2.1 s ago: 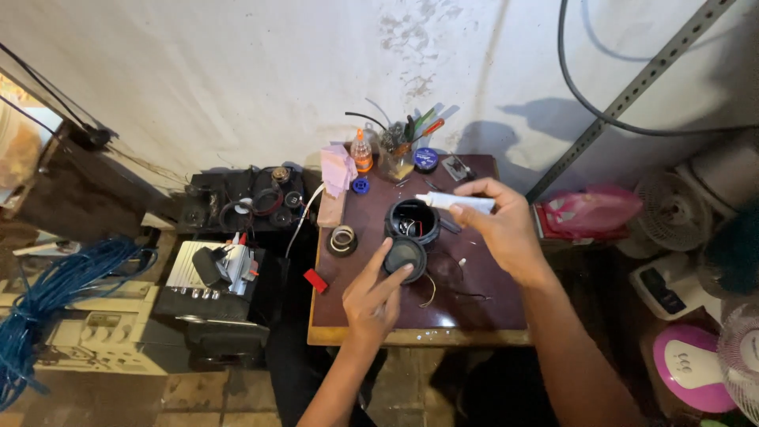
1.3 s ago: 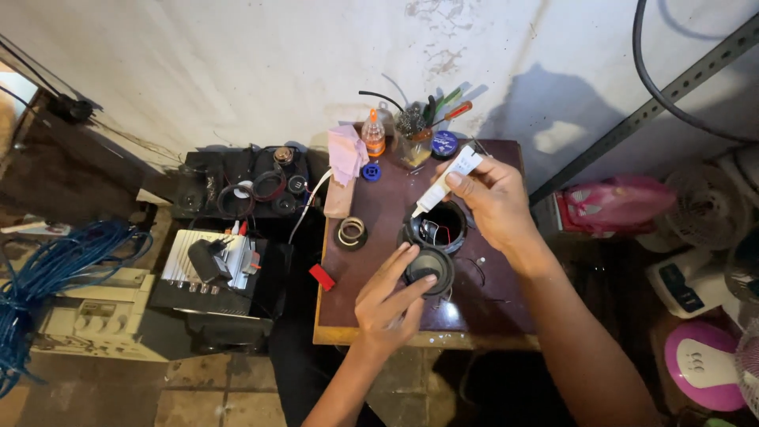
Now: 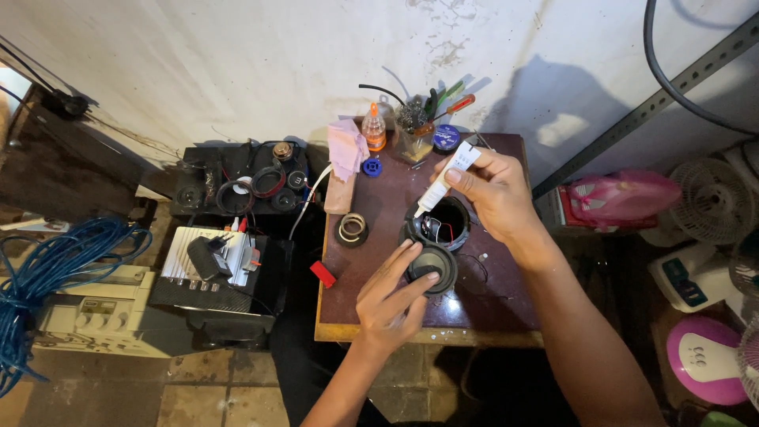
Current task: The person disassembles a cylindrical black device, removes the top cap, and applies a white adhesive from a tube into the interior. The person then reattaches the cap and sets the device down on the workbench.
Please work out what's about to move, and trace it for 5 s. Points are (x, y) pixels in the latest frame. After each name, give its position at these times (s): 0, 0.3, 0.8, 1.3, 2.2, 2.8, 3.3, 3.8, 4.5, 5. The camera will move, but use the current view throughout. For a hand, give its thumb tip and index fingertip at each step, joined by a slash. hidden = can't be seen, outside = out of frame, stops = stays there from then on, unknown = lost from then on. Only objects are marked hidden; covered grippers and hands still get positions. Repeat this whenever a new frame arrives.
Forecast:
white adhesive tube: (447, 177) (447, 176) (449, 174) (450, 172) (452, 171) (458, 169) (465, 167) (473, 166) (486, 167) (491, 170)
right hand: (447, 173)/(440, 167) (447, 172)/(440, 166) (449, 170)/(442, 162) (448, 168)/(443, 162) (451, 165)/(448, 157) (455, 164)/(454, 158) (461, 162)/(461, 156) (469, 160)/(469, 155) (481, 163)/(481, 157) (485, 165)/(486, 164)

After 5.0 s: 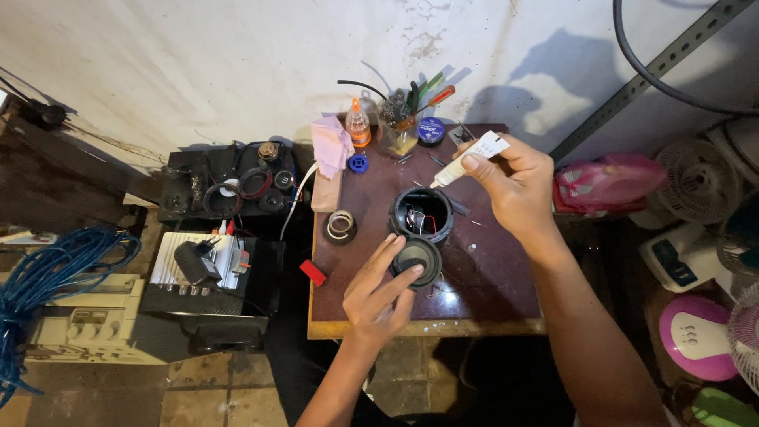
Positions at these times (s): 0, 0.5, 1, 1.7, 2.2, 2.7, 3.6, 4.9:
white adhesive tube: (470, 160) (475, 163) (478, 166) (480, 169) (476, 165) (476, 169) (476, 173) (479, 179)
round black speaker cap: (415, 261) (414, 261) (414, 261) (413, 258) (413, 259) (413, 259) (409, 227) (413, 173)
left hand: (406, 272)/(425, 271) (401, 272)/(422, 269) (401, 270)/(420, 269) (400, 268)/(418, 267) (401, 268)/(417, 266) (401, 267)/(418, 265) (386, 235)/(409, 237) (407, 177)/(409, 163)
right hand: (464, 156)/(465, 155) (467, 158)/(466, 158) (466, 160)/(469, 167) (462, 160)/(470, 172) (463, 156)/(469, 167) (462, 158)/(472, 171) (467, 168)/(468, 168) (470, 175)/(471, 175)

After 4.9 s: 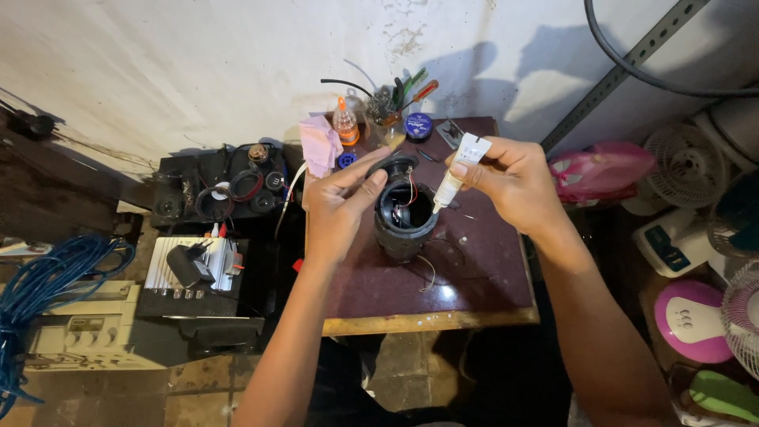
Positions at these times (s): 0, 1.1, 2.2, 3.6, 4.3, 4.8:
white adhesive tube: (460, 171) (452, 182) (439, 188) (427, 187) (420, 183) (419, 181)
right hand: (452, 167)/(453, 167) (446, 180)/(445, 173) (431, 185)/(431, 179) (422, 184)/(423, 179) (417, 181)/(419, 176) (414, 180)/(416, 175)

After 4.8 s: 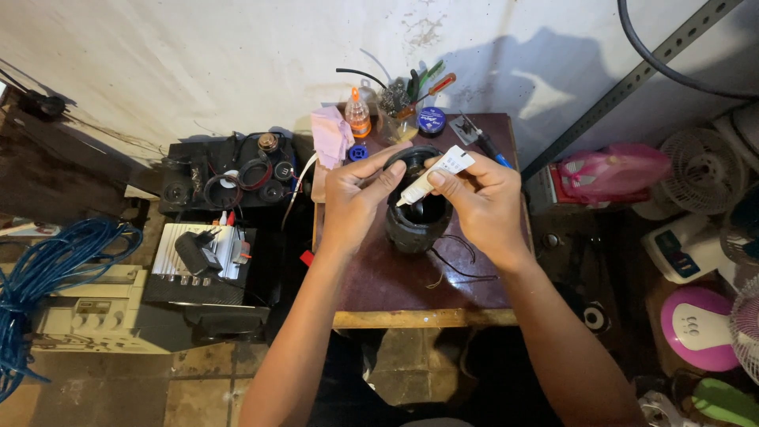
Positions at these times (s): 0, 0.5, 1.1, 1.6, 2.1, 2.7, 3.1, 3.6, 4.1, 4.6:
white adhesive tube: (435, 176) (434, 173) (436, 178) (441, 184) (475, 176) (528, 187) (517, 186) (516, 188) (503, 163) (485, 173)
left hand: (410, 161)/(409, 148) (410, 159)/(410, 146) (411, 160)/(411, 146) (409, 160)/(410, 147) (412, 162)/(414, 148) (415, 168)/(416, 149) (414, 179)/(418, 162) (399, 175)/(406, 164) stops
right hand: (430, 174)/(432, 170) (426, 169)/(430, 166) (429, 174)/(431, 170) (431, 182)/(433, 177) (469, 171)/(470, 162) (539, 178)/(527, 160) (531, 190)/(530, 190) (521, 192)/(521, 176) (516, 160)/(504, 153) (492, 171)/(483, 163)

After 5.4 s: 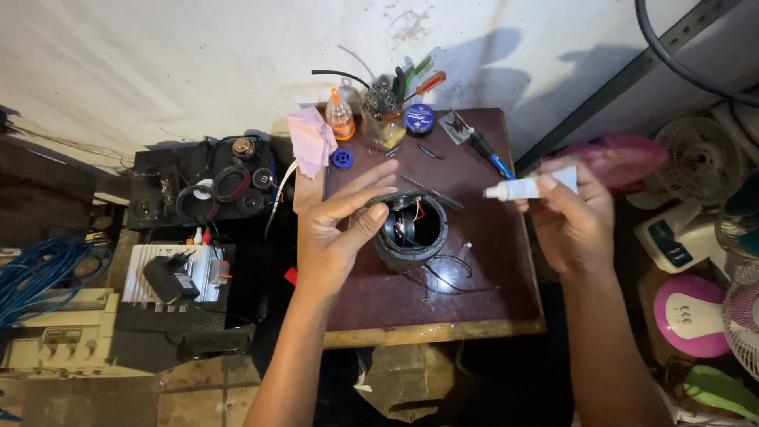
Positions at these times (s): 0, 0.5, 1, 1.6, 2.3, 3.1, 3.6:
white adhesive tube: (533, 186) (492, 234) (517, 288) stops
round black speaker cap: (396, 199) (414, 217) (411, 219) (411, 218) (415, 227) stops
left hand: (392, 208)/(395, 188) (414, 230)/(422, 219) (409, 228)/(419, 224) (419, 235)/(420, 214) (400, 236)/(411, 239) (377, 229)/(401, 243) (394, 254)/(389, 208)
right hand: (542, 183)/(543, 172) (494, 234)/(498, 229) (467, 209)/(456, 193) (438, 215)/(427, 211) (449, 215)/(445, 205) (448, 215)/(440, 196) (438, 219)/(435, 201)

